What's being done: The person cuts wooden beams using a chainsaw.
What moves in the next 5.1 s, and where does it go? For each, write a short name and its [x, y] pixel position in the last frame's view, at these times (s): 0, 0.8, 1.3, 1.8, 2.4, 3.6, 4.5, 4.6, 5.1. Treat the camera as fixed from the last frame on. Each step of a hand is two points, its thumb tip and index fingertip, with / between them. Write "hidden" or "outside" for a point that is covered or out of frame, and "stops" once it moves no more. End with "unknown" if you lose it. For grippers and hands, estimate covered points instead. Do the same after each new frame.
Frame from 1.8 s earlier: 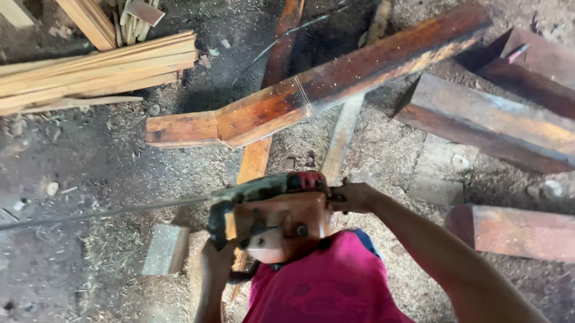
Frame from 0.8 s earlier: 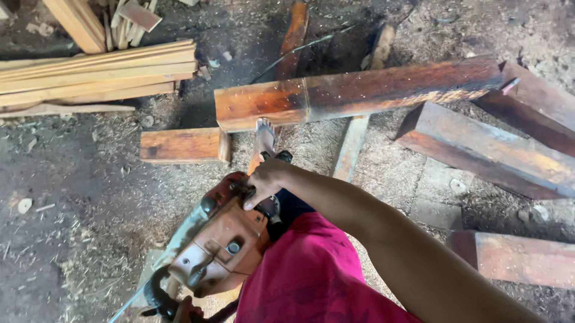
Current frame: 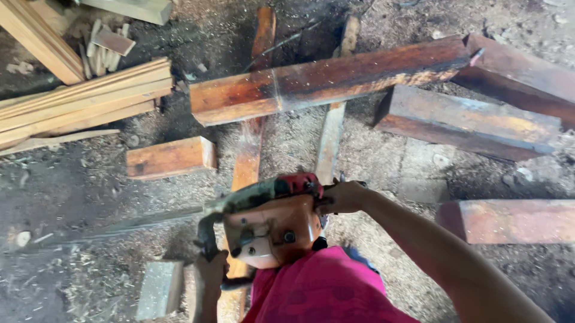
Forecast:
orange chainsaw: [268, 224] [334, 266] [287, 288] [292, 290] [319, 285] [326, 277] [319, 260] stops
left hand: [225, 251]/[223, 254] [295, 231]/[291, 231] [246, 251]/[245, 247] [256, 251]/[254, 243] [308, 243]/[308, 229] [310, 242]/[307, 232] [304, 224]/[301, 216] [304, 218]/[302, 210] [325, 218]/[311, 216]
right hand: [319, 216]/[321, 203] outside/[383, 313] outside outside outside outside [338, 317]/[343, 319] [338, 310]/[344, 312] [338, 294]/[345, 298]

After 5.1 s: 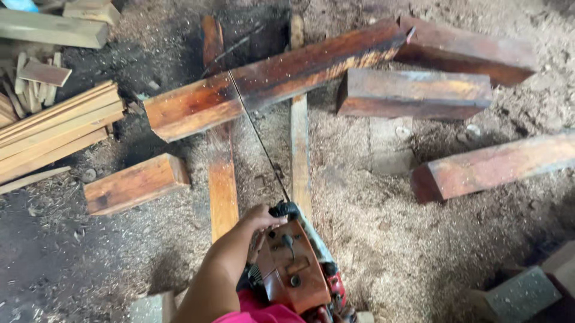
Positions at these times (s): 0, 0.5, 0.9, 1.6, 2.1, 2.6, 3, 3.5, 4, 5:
orange chainsaw: [292, 265] [290, 259] [285, 245] [276, 232] [269, 222] [268, 222] [270, 224] [275, 227] [285, 236] [286, 232]
left hand: [286, 221]/[272, 223] [286, 217]/[267, 215] [282, 208]/[268, 209] [271, 192]/[261, 181] [260, 181]/[246, 178] [257, 180]/[245, 180] [260, 180]/[248, 177] [264, 182]/[250, 180] [271, 192]/[257, 177] [272, 189]/[256, 177]
right hand: [317, 292]/[326, 294] [314, 288]/[321, 292] [310, 289]/[316, 292] [304, 277]/[304, 288] [296, 265]/[298, 275] [294, 261]/[297, 269] [301, 260]/[304, 276] [305, 268]/[316, 267] [314, 280]/[320, 285] [315, 271]/[317, 279]

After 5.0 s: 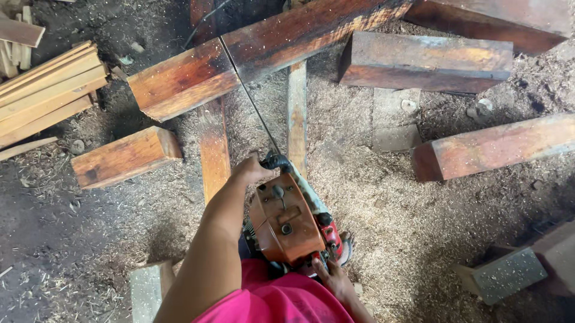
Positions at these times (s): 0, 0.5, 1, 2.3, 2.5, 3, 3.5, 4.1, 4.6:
orange chainsaw: [287, 218] [294, 236] [293, 236] [280, 235] [278, 237] [269, 247] [265, 268] [322, 298] [326, 249]
left hand: [273, 174]/[257, 160] [284, 192]/[269, 193] [270, 207]/[261, 202] [239, 237]/[236, 240] [236, 236]/[233, 237] [224, 229]/[221, 229] [229, 234]/[224, 232] [331, 283]/[336, 270] [329, 220]/[330, 216]
right hand: [316, 259]/[318, 265] [328, 280]/[332, 280] [334, 281]/[337, 274] [333, 245]/[333, 236] [327, 244]/[328, 236] [319, 272]/[321, 267] [302, 309]/[299, 312] outside [321, 303]/[322, 298]

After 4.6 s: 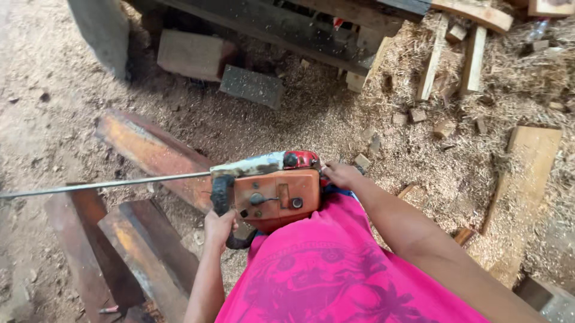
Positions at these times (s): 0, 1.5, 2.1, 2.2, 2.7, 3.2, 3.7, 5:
orange chainsaw: [271, 191] [273, 165] [285, 158] [280, 156] [295, 152] [301, 149] [302, 152] [272, 154]
left hand: [237, 209]/[234, 209] [236, 173]/[231, 173] [251, 159]/[241, 157] [247, 161]/[239, 161] [258, 151]/[252, 153] [264, 146]/[256, 145] [266, 147]/[257, 147] [235, 156]/[233, 157]
right hand: [325, 167]/[329, 163] [326, 157]/[330, 164] [334, 151]/[337, 162] [329, 149]/[335, 159] [340, 145]/[352, 158] [345, 148]/[357, 163] [346, 151]/[355, 165] [327, 135]/[333, 131]

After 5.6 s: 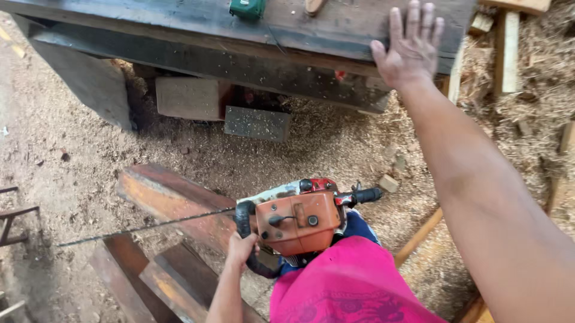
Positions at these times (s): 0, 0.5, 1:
orange chainsaw: [295, 220] [287, 168] [294, 110]
left hand: [256, 235]/[254, 235] [264, 179]/[261, 179] [276, 117]/[272, 114]
right hand: [376, 43]/[397, 9] [400, 40]/[410, 6] unknown

